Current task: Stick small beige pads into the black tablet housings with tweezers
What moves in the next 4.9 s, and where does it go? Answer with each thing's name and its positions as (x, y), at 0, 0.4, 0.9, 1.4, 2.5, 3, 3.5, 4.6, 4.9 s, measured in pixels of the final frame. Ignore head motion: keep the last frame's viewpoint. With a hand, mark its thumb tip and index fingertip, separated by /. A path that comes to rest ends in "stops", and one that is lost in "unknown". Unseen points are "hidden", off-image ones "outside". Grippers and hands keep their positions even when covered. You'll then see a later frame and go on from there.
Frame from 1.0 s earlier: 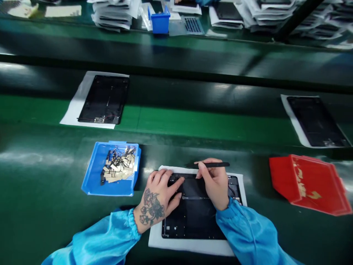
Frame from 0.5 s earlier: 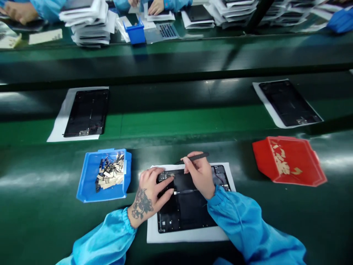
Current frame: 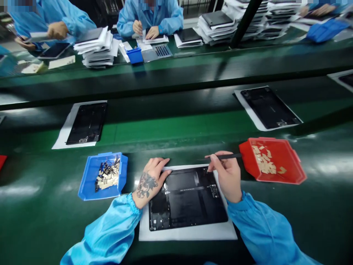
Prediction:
black tablet housing on white sheet: (186, 197) (189, 200) (185, 130) (150, 117) stops
black tweezers: (223, 156) (233, 156) (237, 158) (235, 156) (236, 153) (227, 177) (212, 191) (227, 189) (226, 188)
small flat beige and yellow adhesive piece: hidden hidden hidden hidden hidden (150, 184) (198, 194) (213, 189) (214, 188)
left hand: (169, 170)/(170, 160) (172, 169)/(168, 173) (158, 110)/(158, 111) (127, 126)/(128, 121) (96, 168)/(99, 171) (139, 187)/(146, 180) (195, 197)/(200, 193) (212, 188)/(209, 187) (216, 191)/(209, 192)
right hand: (212, 157)/(217, 155) (225, 154)/(223, 149) (232, 154)/(227, 150) (229, 153)/(224, 149) (227, 150)/(223, 146) (221, 176)/(212, 178) (204, 194)/(201, 203) (216, 188)/(215, 195) (216, 187)/(216, 194)

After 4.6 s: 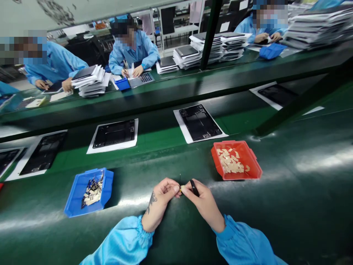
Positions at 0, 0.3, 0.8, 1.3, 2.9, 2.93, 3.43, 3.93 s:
black tweezers: (193, 187) (192, 186) (197, 183) (268, 188) (251, 180) (251, 180) (264, 184) (200, 178)
small flat beige and yellow adhesive piece: (181, 188) (182, 188) (182, 185) hidden (223, 168) (223, 167) (199, 173) hidden
left hand: (179, 187)/(178, 187) (182, 190)/(178, 192) (178, 184)/(177, 188) (228, 155)/(229, 156) (223, 165)/(222, 170) (222, 166)/(221, 168) (198, 170)/(190, 152) unknown
right hand: (183, 187)/(185, 194) (184, 187)/(185, 194) (188, 184)/(191, 191) (255, 176)/(251, 178) (245, 173)/(240, 179) (245, 173)/(239, 178) (263, 169)/(243, 165) (186, 176)/(181, 164)

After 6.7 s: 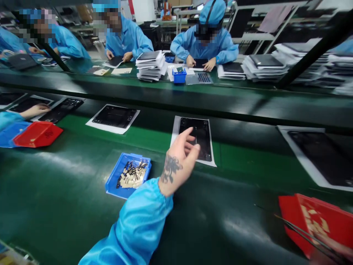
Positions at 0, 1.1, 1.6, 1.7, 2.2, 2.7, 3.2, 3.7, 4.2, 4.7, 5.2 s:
black tablet housing on white sheet: (197, 138) (181, 135) (190, 177) (195, 197) (218, 243) (217, 253) stops
black tweezers: hidden hidden hidden hidden (323, 257) (229, 203) (214, 199) (214, 203) stops
small flat beige and yellow adhesive piece: hidden hidden hidden hidden (248, 233) (208, 205) (196, 203) (198, 209) stops
left hand: (196, 148)/(190, 129) (175, 141)/(171, 137) (208, 222)/(206, 207) outside/(217, 241) outside/(220, 253) (189, 217)/(197, 215) (192, 218)/(197, 217) (190, 223)/(196, 219) (188, 222)/(195, 218) stops

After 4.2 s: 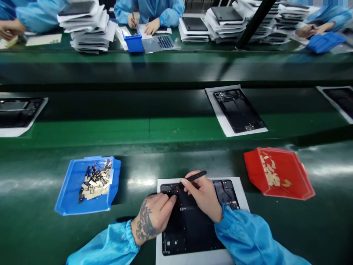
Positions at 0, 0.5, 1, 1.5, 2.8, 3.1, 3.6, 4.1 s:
black tweezers: (192, 178) (193, 178) (193, 179) (192, 179) (198, 184) (198, 182) (197, 177) (198, 179)
left hand: (171, 204)/(176, 197) (170, 204)/(176, 197) (170, 203)/(175, 197) (171, 202)/(175, 196) (173, 199)/(172, 185) stops
right hand: (183, 180)/(185, 179) (183, 180)/(186, 180) (183, 180)/(185, 180) (183, 180)/(185, 180) (188, 185)/(189, 184) (188, 182)/(190, 181) (188, 177)/(192, 176) (188, 179)/(191, 179)

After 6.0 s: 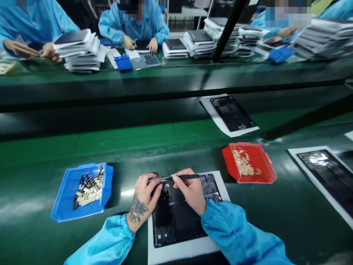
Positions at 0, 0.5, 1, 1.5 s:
black tablet housing on white sheet: (186, 210) (176, 192) (146, 121) (146, 121)
black tweezers: (181, 177) (182, 239) (185, 201) (187, 176)
left hand: (159, 186)/(163, 178) (161, 165)/(158, 168) (147, 103)/(146, 92) (161, 201)/(160, 184)
right hand: (174, 177)/(175, 178) (162, 242)/(163, 238) unknown

